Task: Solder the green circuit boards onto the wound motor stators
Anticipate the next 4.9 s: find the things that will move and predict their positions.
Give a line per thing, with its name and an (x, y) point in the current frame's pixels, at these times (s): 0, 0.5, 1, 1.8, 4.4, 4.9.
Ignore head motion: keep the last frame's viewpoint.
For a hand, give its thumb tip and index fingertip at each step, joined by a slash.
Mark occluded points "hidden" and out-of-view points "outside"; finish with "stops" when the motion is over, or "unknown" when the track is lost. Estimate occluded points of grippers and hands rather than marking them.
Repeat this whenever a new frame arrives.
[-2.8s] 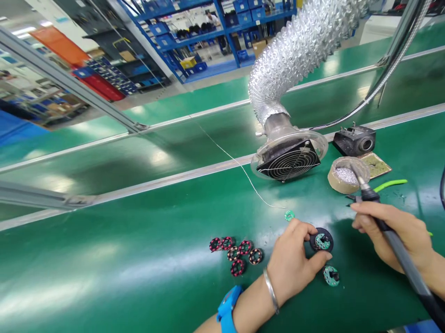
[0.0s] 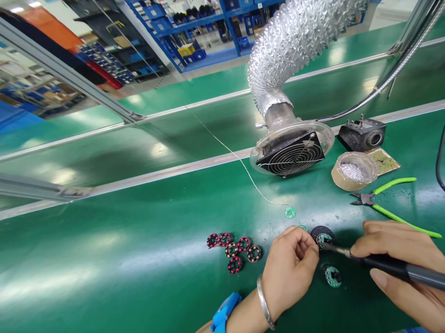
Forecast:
soldering iron: (386, 265) (386, 265) (387, 249) (370, 249) (350, 240) (355, 242)
stator with green circuit board: (323, 240) (324, 239) (325, 241) (342, 249) (215, 141) (192, 148)
stator with green circuit board: (333, 277) (333, 277) (333, 277) (333, 277) (208, 142) (160, 152)
left hand: (311, 248)/(313, 257) (310, 247)/(314, 258) (310, 248)/(313, 258) (321, 246)/(325, 247) (214, 155)/(206, 151) (271, 260)/(266, 250)
right hand: (376, 259)/(356, 261) (377, 261)/(357, 264) (375, 251)/(354, 238) (340, 247)/(331, 235) (339, 238)/(324, 233) (338, 235)/(324, 232)

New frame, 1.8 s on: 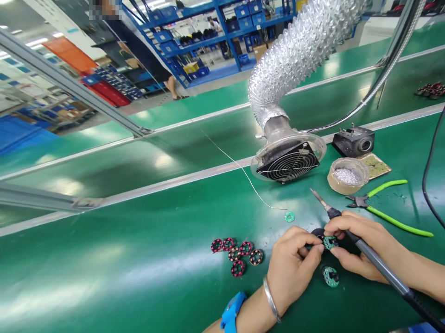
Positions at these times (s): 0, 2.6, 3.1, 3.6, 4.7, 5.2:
soldering iron: (363, 247) (346, 240) (350, 243) hidden (351, 264) (351, 244)
stator with green circuit board: (330, 242) (219, 151) (132, 176) stops
stator with green circuit board: (331, 277) (213, 153) (180, 164) stops
black round fixture pad: (318, 238) (322, 242) (324, 245) hidden (320, 241) (323, 241)
wound motor stator: (257, 257) (257, 257) (263, 258) (293, 256) (321, 245) (323, 244)
left hand: (319, 247)/(323, 248) (218, 164)/(211, 161) (272, 263)/(267, 253) (299, 263)/(296, 250) (309, 250)/(314, 246) (295, 236)/(302, 235)
right hand: (336, 247)/(327, 235) (336, 239)/(321, 235) (334, 236)/(321, 233) unknown

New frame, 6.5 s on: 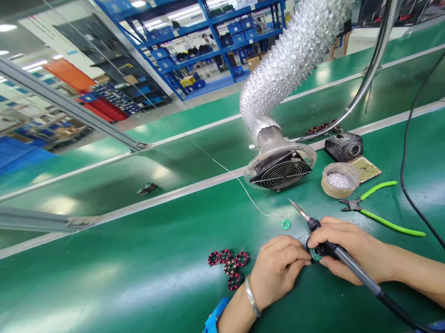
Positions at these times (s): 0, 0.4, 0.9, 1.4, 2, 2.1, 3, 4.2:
soldering iron: (337, 250) (334, 256) (335, 253) (337, 262) (337, 253) (336, 253) (372, 275) (373, 270)
right hand: (329, 256)/(312, 252) (328, 253)/(306, 255) (323, 251)/(305, 251) (326, 260)/(307, 261) (327, 248)/(307, 248) (327, 248)/(306, 249) (367, 279)/(344, 264) (365, 274)/(348, 266)

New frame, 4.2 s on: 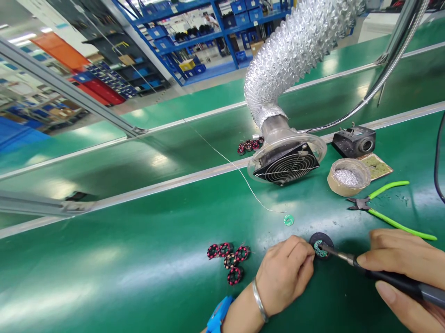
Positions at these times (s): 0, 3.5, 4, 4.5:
soldering iron: (389, 277) hidden hidden (376, 229)
bunch of red wound stators: (251, 145) (251, 145) (251, 145) (230, 209)
small cluster of wound stators: hidden (196, 156) (201, 166) (238, 198)
left hand: (308, 256)/(315, 258) (212, 168)/(200, 155) (211, 164)/(208, 163) (235, 190)/(243, 195)

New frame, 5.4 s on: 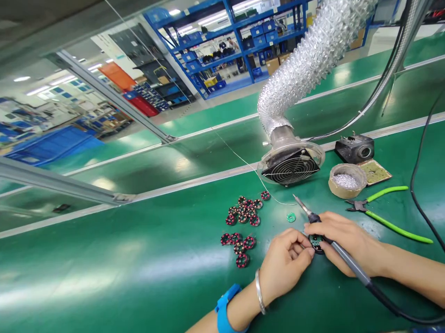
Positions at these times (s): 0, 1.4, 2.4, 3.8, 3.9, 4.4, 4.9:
soldering iron: (334, 244) (338, 251) (339, 247) (357, 260) (356, 259) (361, 245) (339, 248)
left hand: (312, 250)/(309, 253) (311, 249)/(311, 253) (309, 252)/(310, 255) (308, 252)/(310, 256) (308, 254)/(310, 257) (310, 256)/(310, 252) (319, 255)/(317, 239)
right hand: (326, 242)/(307, 239) (325, 247)/(310, 248) (327, 245)/(310, 243) (350, 260)/(335, 261) (352, 258)/(337, 258) (350, 246)/(336, 235) (324, 242)/(311, 241)

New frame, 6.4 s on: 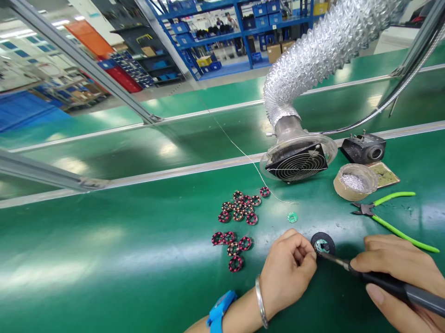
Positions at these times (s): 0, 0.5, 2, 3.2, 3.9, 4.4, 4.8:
soldering iron: (384, 282) (379, 280) (386, 262) hidden (350, 256) (357, 254) (350, 255)
left hand: (309, 258)/(312, 263) (309, 258)/(312, 263) (311, 259)/(315, 255) (308, 258)/(314, 254) (311, 260)/(315, 247) (316, 253)/(320, 254) (316, 257)/(324, 256)
right hand: (369, 279)/(353, 273) (364, 276)/(349, 269) (368, 262)/(344, 243) unknown

